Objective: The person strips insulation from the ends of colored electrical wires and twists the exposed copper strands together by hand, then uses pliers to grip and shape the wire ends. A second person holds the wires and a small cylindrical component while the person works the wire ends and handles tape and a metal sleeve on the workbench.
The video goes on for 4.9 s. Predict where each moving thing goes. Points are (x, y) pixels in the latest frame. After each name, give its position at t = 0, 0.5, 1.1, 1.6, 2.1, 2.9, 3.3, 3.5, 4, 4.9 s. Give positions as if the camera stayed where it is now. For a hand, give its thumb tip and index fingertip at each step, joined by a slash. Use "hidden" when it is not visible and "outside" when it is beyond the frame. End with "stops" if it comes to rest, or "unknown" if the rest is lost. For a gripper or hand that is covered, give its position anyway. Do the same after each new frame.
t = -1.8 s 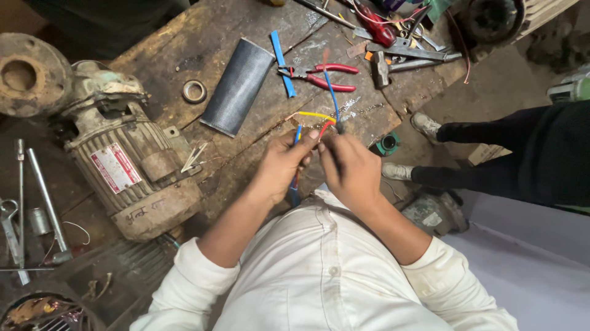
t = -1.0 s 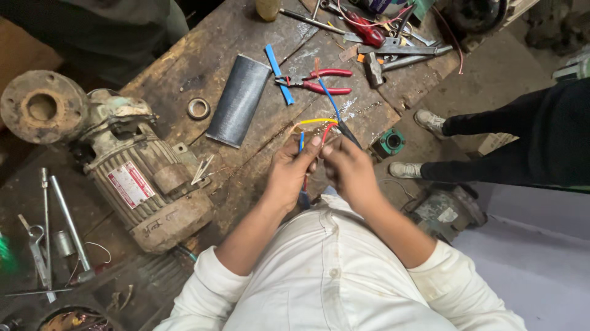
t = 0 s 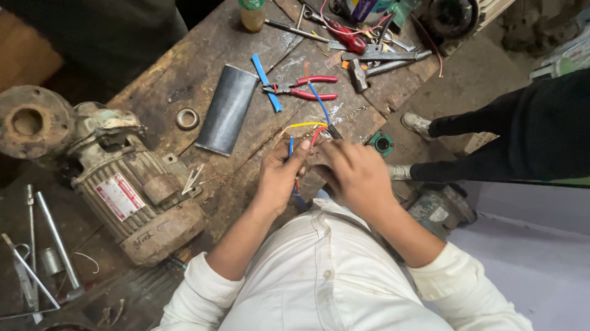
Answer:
black cable with red, yellow and blue wires: (330, 128) (329, 132) (330, 144) (315, 165) (296, 171) (317, 119) (329, 92) (283, 75) (263, 62) (186, 84)
blue cable with red, yellow and blue wires: (294, 172) (294, 177) (291, 186) (274, 194) (260, 201) (269, 153) (263, 127) (234, 106) (225, 146) (179, 157)
left hand: (306, 144)/(311, 153) (305, 148)/(309, 154) (302, 160)/(306, 167) (294, 188)/(294, 182) (283, 197)/(278, 184) (284, 150)/(281, 141) (290, 107)/(283, 98) (251, 88)/(248, 87) (220, 118)/(231, 117) (187, 134)/(181, 130)
right hand: (321, 167)/(326, 145) (319, 169)/(320, 155) (317, 175)/(317, 177) (302, 193)/(303, 182) (306, 188)/(282, 182) (325, 130)/(307, 117) (303, 86)/(292, 85) (288, 38)/(275, 10) (284, 62)/(270, 56) (198, 124)/(176, 110)

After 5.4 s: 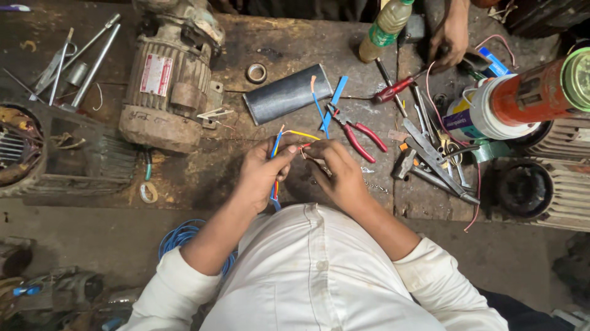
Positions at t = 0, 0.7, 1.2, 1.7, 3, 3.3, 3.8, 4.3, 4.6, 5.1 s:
black cable with red, yellow and blue wires: (325, 142) (336, 152) (327, 151) (329, 166) (305, 168) (305, 176) (300, 175) (286, 173) (284, 174) (288, 178)
blue cable with red, yellow and blue wires: (275, 170) (285, 176) (292, 160) (288, 162) (264, 160) (261, 165) (256, 166) (233, 172) (231, 175) (236, 176)
red-handled pliers: (354, 131) (354, 131) (354, 131) (346, 135) (327, 214) (317, 239) (305, 241) (302, 233) (299, 225) (286, 239)
left hand: (294, 150)/(297, 145) (311, 154)/(314, 161) (311, 153)/(310, 152) (305, 159)/(301, 159) (284, 158)/(281, 170) (282, 163)/(279, 174) (277, 165)/(281, 172) (261, 156)/(260, 167) (260, 161)/(256, 171) (266, 164)/(265, 175)
right hand: (311, 164)/(312, 153) (318, 169)/(320, 162) (314, 163)/(317, 166) (350, 144)/(357, 142) (306, 226)/(316, 214) (278, 252)/(298, 216) (274, 230)/(286, 232) (260, 235)/(280, 226) (258, 229)/(271, 223) (236, 246)/(251, 232)

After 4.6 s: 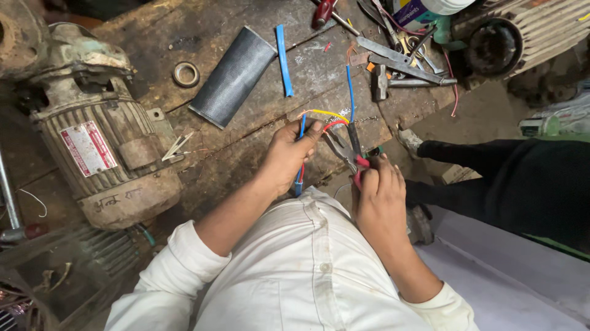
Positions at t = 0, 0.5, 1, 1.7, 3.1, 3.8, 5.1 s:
black cable with red, yellow and blue wires: (350, 125) (349, 127) (349, 133) (350, 138) (339, 129) (345, 139) (374, 109)
blue cable with red, yellow and blue wires: (301, 154) (300, 154) (296, 154) (297, 162) (292, 161) (300, 169) (349, 151)
red-handled pliers: (355, 164) (350, 184) (350, 175) (350, 183) (357, 201) (344, 187) (415, 115)
left hand: (320, 126)/(320, 138) (323, 127)/(324, 138) (325, 133)/(327, 135) (322, 131)/(324, 138) (317, 132)/(324, 135) (321, 137)/(330, 145) (346, 151)/(353, 133)
right hand: (355, 183)/(367, 171) (348, 207)/(346, 190) (353, 195)/(367, 170) (346, 203)/(355, 182) (359, 214)/(349, 205) (339, 205)/(353, 199) (394, 118)/(382, 111)

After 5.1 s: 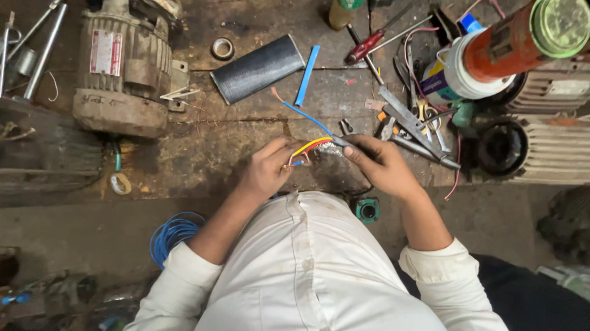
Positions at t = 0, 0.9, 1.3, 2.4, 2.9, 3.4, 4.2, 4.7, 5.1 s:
black cable with red, yellow and blue wires: (336, 140) (337, 138) (335, 143) (329, 151) (319, 158) (307, 165) (323, 156) (294, 152) (286, 146)
blue cable with red, yellow and blue wires: (293, 165) (293, 169) (286, 161) (288, 170) (266, 185) (263, 178) (236, 167) (213, 164) (205, 158)
left hand: (292, 164)/(303, 149) (312, 164)/(311, 149) (312, 157)/(306, 161) (308, 168)/(305, 180) (283, 180)/(284, 178) (277, 173)/(277, 156) (252, 162)/(254, 164) (230, 164)/(234, 158) (222, 158)/(226, 153)
right hand: (348, 154)/(344, 146) (331, 131)/(332, 137) (327, 140)/(327, 138) (325, 158)/(323, 145) (317, 157)/(310, 147) (309, 180)/(312, 140) (355, 182)/(365, 170) (327, 173)/(338, 160) (318, 169)/(328, 163)

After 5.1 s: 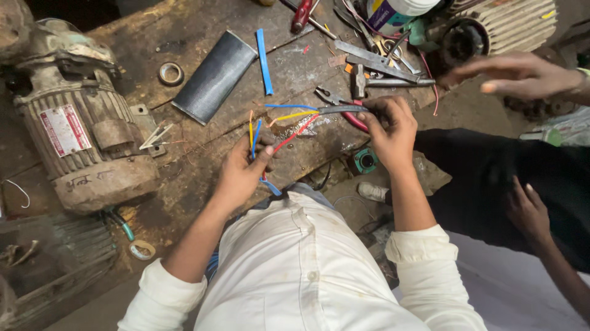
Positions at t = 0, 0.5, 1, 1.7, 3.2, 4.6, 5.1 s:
black cable with red, yellow and blue wires: (323, 110) (318, 103) (316, 105) hidden (380, 114) (386, 113) (386, 116)
blue cable with red, yellow and blue wires: (254, 158) (252, 156) (264, 134) (268, 133) (346, 168) (355, 161) (358, 160)
roll of black tape: (171, 74) (171, 74) (171, 74) (155, 56) (349, 157) (352, 148) (351, 148)
left hand: (271, 150)/(270, 145) (266, 144)/(259, 138) (278, 140)/(276, 145) (272, 143)/(277, 135) (360, 171)/(351, 157) (364, 161)/(362, 151) (363, 163)/(365, 150)
right hand: (363, 115)/(370, 106) (365, 104)/(375, 98) (270, 86)/(270, 68) (122, 49)/(118, 29) (362, 178)/(365, 166) (369, 170)/(373, 155) (370, 171)/(373, 157)

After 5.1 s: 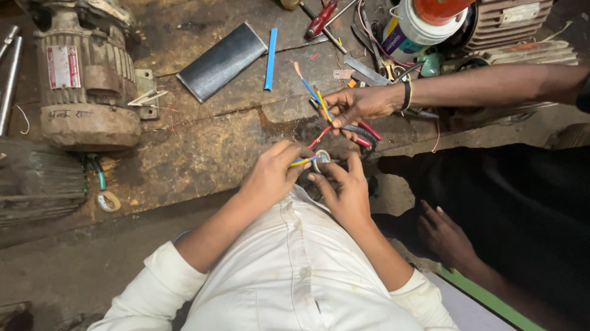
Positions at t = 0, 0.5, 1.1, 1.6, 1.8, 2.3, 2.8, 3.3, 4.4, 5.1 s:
blue cable with red, yellow and blue wires: (300, 163) (301, 166) (298, 166) (294, 150) (298, 165) (296, 154) (301, 153) (298, 157) (301, 160) (308, 146)
roll of black tape: (321, 161) (324, 160) (320, 163) (316, 161) (323, 157) (318, 160) (316, 163) (320, 163) (321, 169) (346, 170)
left hand: (304, 167)/(308, 154) (307, 168)/(310, 152) (303, 168)/(309, 154) (301, 162)/(303, 145) (304, 167)/(307, 151) (303, 162)/(305, 148) (306, 168)/(303, 151) (306, 167)/(305, 149) (309, 174)/(308, 153) (324, 142)/(315, 149)
right hand: (312, 178)/(319, 166) (314, 177)/(323, 167) (310, 179)/(319, 168) (308, 177)/(318, 166) (311, 172)/(319, 162) (309, 176)/(318, 164) (310, 179)/(319, 168) (311, 178)/(322, 168) (308, 185)/(322, 153) (325, 174)/(350, 155)

